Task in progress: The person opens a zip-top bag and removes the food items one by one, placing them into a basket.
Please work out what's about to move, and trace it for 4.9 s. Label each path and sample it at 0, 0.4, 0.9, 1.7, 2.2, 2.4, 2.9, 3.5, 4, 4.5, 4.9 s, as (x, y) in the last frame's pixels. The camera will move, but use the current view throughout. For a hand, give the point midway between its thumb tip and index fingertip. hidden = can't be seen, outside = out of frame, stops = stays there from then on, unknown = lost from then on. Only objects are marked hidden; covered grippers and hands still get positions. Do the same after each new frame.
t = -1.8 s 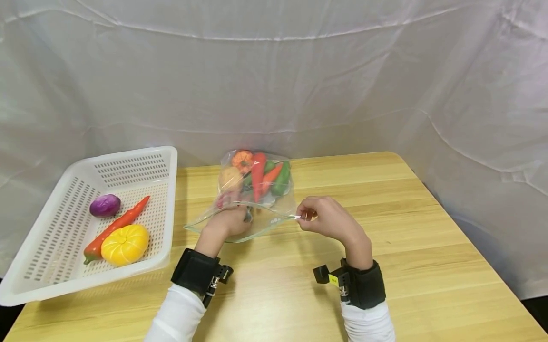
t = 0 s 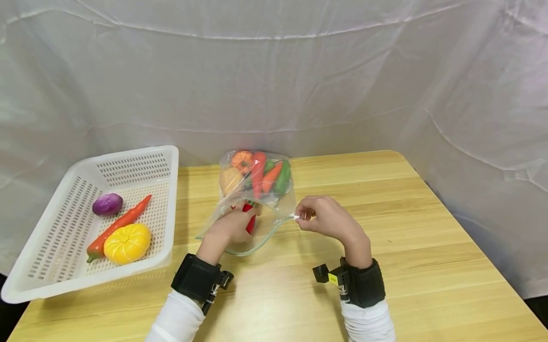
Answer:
red bell pepper: (245, 219) (247, 222) (247, 229) (226, 242) (189, 233) (171, 227) (151, 225) (147, 224) (146, 240) stops
left hand: (253, 223) (254, 229) (254, 237) (234, 250) (201, 239) (186, 234) (165, 229) (159, 227) (162, 219) (198, 220) (237, 225)

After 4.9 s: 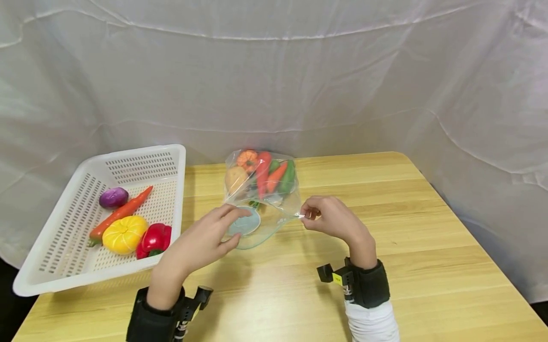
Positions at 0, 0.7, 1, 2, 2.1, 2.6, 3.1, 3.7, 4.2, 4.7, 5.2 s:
thick red chili pepper: (263, 173) (263, 173) (263, 173) (262, 172) (262, 171) (260, 172) (262, 177) (259, 184) (260, 194) (256, 204) (244, 221)
left hand: (242, 224) (264, 220) (266, 215) (277, 198) (278, 196) (281, 184) (275, 187) (260, 198) (256, 201) (254, 212) (236, 229)
right hand: (301, 221) (301, 221) (301, 222) (302, 232) stops

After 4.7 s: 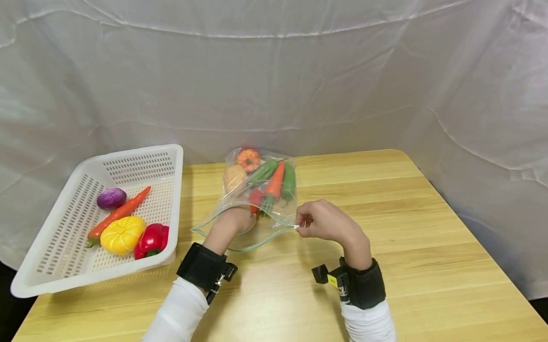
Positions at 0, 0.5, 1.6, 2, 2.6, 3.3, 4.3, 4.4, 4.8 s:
thick red chili pepper: (254, 203) (242, 220) (171, 237) (141, 227) (135, 227) (166, 197) stops
left hand: (252, 211) (234, 228) (169, 245) (134, 239) (123, 236) (158, 225) (251, 220) (253, 217) (260, 215)

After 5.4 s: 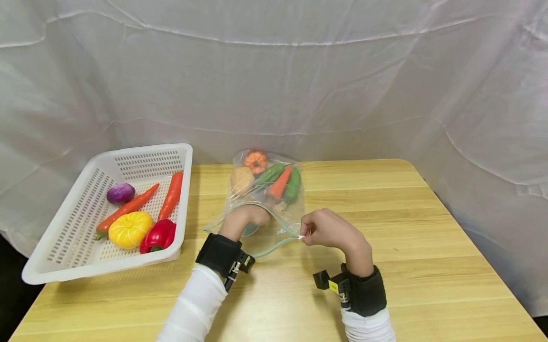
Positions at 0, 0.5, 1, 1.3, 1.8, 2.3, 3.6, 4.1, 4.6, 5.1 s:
orange carrot with green top: (279, 184) (279, 184) (281, 184) (281, 183) (280, 187) (275, 195) (258, 217) (241, 231) (216, 242) (181, 237)
left hand: (270, 207) (277, 202) (282, 188) (281, 192) (280, 192) (281, 194) (249, 224) (233, 234) (210, 245) (175, 241)

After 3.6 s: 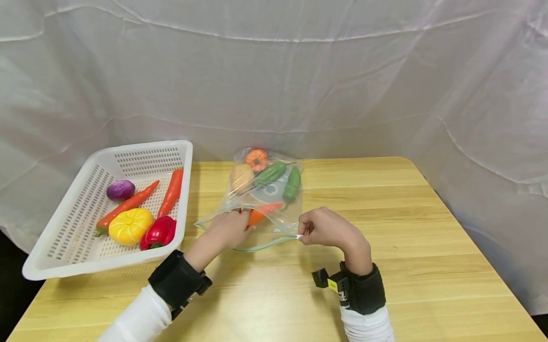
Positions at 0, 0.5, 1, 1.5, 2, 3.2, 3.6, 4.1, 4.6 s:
orange carrot with green top: (259, 215) (241, 229) (217, 240) (181, 234) (142, 225) (149, 216) (140, 223) stops
left hand: (250, 221) (233, 232) (210, 242) (176, 238) (142, 223) (154, 215) (204, 219) (238, 225) (263, 213)
right hand: (300, 240) (301, 240) (301, 240) (301, 240) (301, 240) (302, 239) (302, 234) (300, 228) (292, 229)

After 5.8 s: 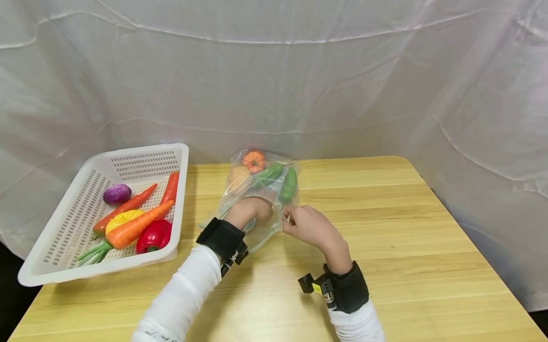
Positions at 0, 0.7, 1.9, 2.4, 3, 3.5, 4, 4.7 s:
smooth green chili pepper: (289, 185) (289, 185) (296, 190) hidden hidden (256, 222) (242, 231) (213, 238)
left hand: (272, 203) (278, 197) (291, 195) unknown
right hand: (284, 224) (280, 233) (284, 236) (284, 229) (284, 227) (284, 224) stops

